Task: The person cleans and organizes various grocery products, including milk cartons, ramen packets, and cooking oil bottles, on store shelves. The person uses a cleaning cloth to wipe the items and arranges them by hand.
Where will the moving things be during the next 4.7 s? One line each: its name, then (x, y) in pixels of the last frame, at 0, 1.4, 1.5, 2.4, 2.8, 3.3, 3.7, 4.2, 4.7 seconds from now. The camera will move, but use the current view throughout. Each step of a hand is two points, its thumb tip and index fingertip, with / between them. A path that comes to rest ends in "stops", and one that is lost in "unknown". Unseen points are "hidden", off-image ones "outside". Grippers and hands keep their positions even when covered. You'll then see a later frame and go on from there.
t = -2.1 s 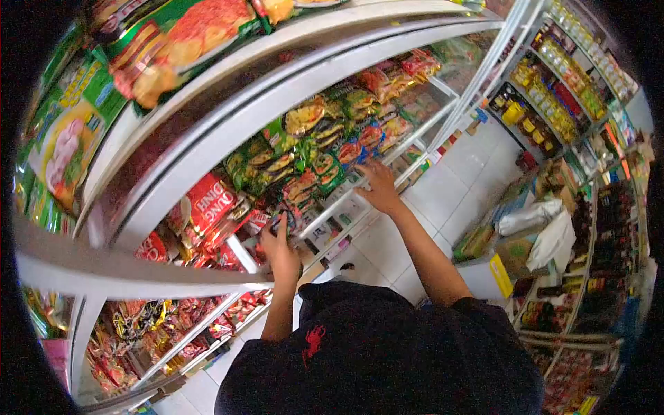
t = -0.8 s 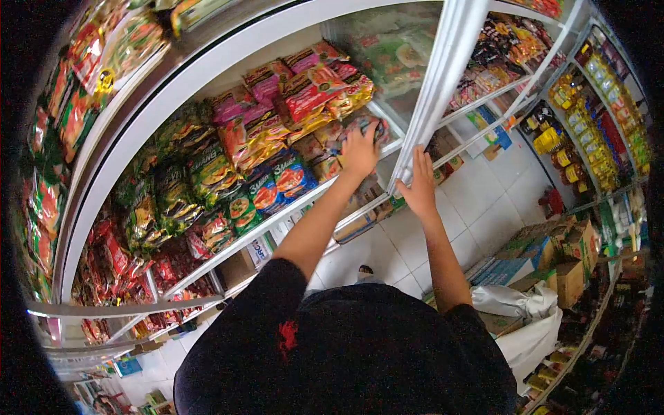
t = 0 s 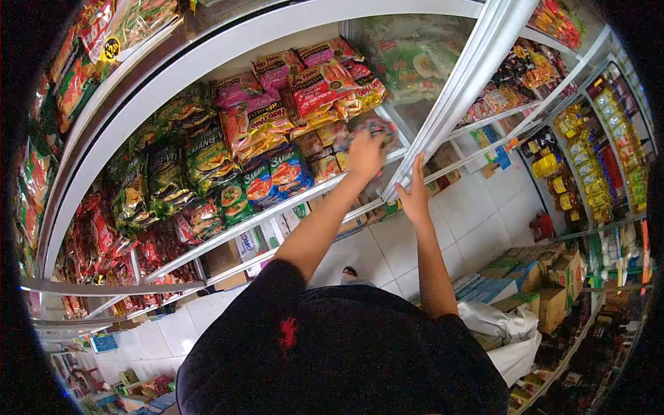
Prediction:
multicolored checkered cleaning cloth: (368, 136) (159, 260) (141, 265) (200, 243) (251, 186) (351, 159) (335, 178) (339, 182) (369, 178)
left hand: (384, 150)/(382, 136) (163, 256)/(150, 249) (147, 268)/(137, 265) (154, 262)/(146, 253) (164, 261)/(152, 251) (166, 262)/(158, 251) (229, 219)/(225, 203) (277, 188)/(271, 166) (276, 189)/(270, 167)

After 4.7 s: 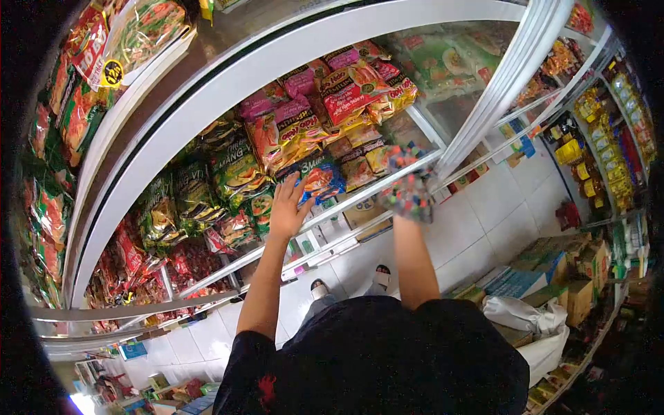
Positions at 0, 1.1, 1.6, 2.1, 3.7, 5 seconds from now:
multicolored checkered cleaning cloth: (407, 183) (404, 141) (323, 195) (410, 147) (194, 264) (220, 253)
left hand: (313, 200)/(305, 177) (312, 200)/(304, 178) (312, 201)/(304, 178) (313, 200)/(303, 179) (196, 269)/(197, 261) (211, 260)/(211, 254)
right hand: (409, 175)/(403, 157) (385, 161)/(380, 162) (332, 189)/(312, 187) (429, 161)/(420, 147) (287, 228)/(284, 218) (290, 227)/(286, 214)

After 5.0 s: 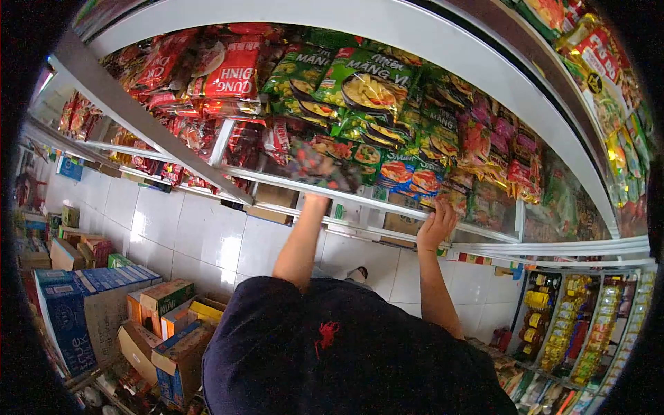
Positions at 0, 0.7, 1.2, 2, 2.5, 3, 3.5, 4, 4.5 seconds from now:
multicolored checkered cleaning cloth: (320, 166) (281, 151) (279, 155) (449, 200) (438, 220) (415, 262) (429, 308) (459, 363) (465, 393)
left hand: (299, 162)/(308, 159) (264, 154)/(279, 147) (274, 155)/(283, 146) (451, 204)/(459, 206) (430, 235)/(427, 235) (426, 258)/(417, 250) (438, 303)/(434, 293) (464, 352)/(468, 344) (480, 390)/(483, 388)
right hand: (431, 212)/(436, 199) (432, 213)/(435, 201) (432, 213)/(437, 202) (486, 224)/(499, 216) (486, 224)/(500, 215) (487, 244)/(493, 238) (441, 315)/(445, 308) (452, 377)/(451, 377) (449, 400)/(450, 399)

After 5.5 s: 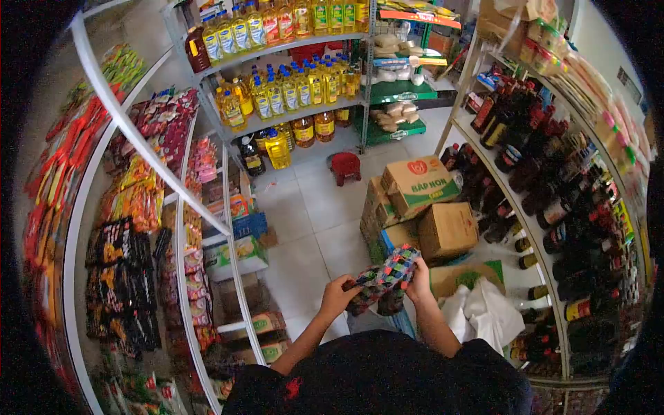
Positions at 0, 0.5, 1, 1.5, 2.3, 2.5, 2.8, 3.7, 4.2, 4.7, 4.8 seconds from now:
multicolored checkered cleaning cloth: (384, 278) (335, 156) (299, 119) (288, 82) (288, 57) (292, 49) (297, 61) (305, 69) (269, 53) (257, 57) (254, 49)
Simply soybean oil bottle with blue cap: (256, 28) (256, 28) (256, 28) (256, 28) (256, 28) (256, 28) (256, 28) (253, 29) (252, 50) (247, 57) (246, 57)
left hand: (361, 287)/(354, 283) (337, 156)/(330, 158) (297, 112)/(293, 114) (286, 80)/(283, 83) (285, 54)/(281, 57) (292, 48)/(289, 49) (257, 31)/(254, 28) (257, 8)/(251, 7) (249, 41)/(242, 41) stops
right hand: (415, 255)/(405, 249) (441, 28)/(432, 31) (453, 53)/(450, 44) outside (327, 14)/(329, 9) (296, 50)/(296, 43) (302, 62)/(301, 57) (310, 69)/(310, 63) (270, 53)/(270, 46) (256, 58)/(252, 53) (255, 56)/(252, 44)

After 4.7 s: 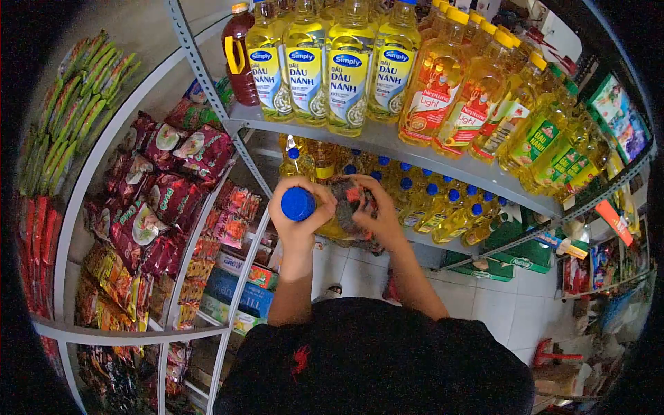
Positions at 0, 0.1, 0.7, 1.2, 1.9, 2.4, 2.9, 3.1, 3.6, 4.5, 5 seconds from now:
multicolored checkered cleaning cloth: (353, 211) (350, 206) (402, 218) (403, 246) (389, 216) (385, 225) (409, 256) (408, 253) (408, 239) (380, 216) (371, 235)
Simply soybean oil bottle with blue cap: (322, 213) (318, 209) (350, 212) (371, 212) (371, 203) (379, 205) (377, 227) (367, 215) (354, 191) (365, 214) (362, 209)
left hand: (333, 204)/(309, 186) (335, 203)/(309, 184) (363, 197)/(346, 179) (370, 201)/(357, 181) (387, 206)/(376, 181) (391, 205)/(376, 183) (354, 218)/(365, 190) (333, 185)/(341, 160) (305, 164)/(304, 138) (395, 204)/(380, 186) (376, 211)/(356, 169)
right hand: (346, 215)/(350, 179) (341, 234)/(351, 184) (367, 247)/(377, 205) (399, 236)/(412, 204) (373, 239)/(398, 178) (380, 240)/(405, 184) (401, 246)/(373, 212) (393, 245)/(381, 218) (407, 229)/(396, 221) (355, 233)/(385, 164) (357, 219)/(372, 156)

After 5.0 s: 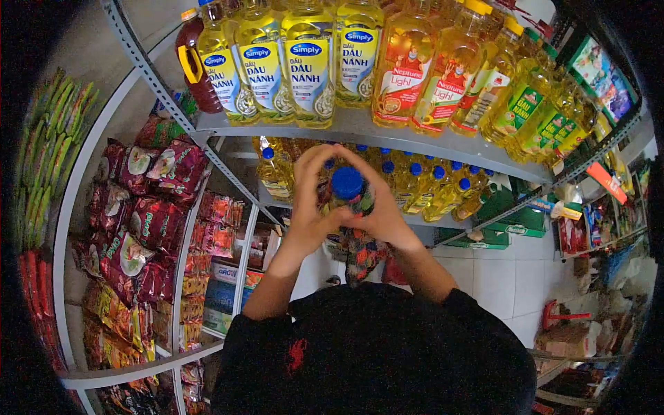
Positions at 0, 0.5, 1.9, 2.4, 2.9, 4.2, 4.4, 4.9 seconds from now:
multicolored checkered cleaning cloth: (356, 233) (360, 201) (393, 176) (421, 231) (431, 245) (410, 203) (404, 191) (393, 182)
Simply soybean oil bottle with blue cap: (343, 205) (332, 219) (355, 197) (422, 157) (395, 168) (357, 192) (373, 195) (375, 211)
left hand: (356, 209)/(329, 166) (325, 252)/(332, 201) (368, 230)/(338, 188) (422, 184)/(391, 144) (383, 182)/(389, 165) (337, 193)/(357, 179) (357, 200)/(370, 180) (345, 195)/(364, 191)
right hand: (338, 219)/(345, 149) (341, 211)/(323, 122) (382, 188)/(401, 159) (396, 255)/(412, 230) (421, 246)/(438, 189) (403, 205)/(416, 165) (396, 187)/(412, 163) (390, 182)/(400, 157)

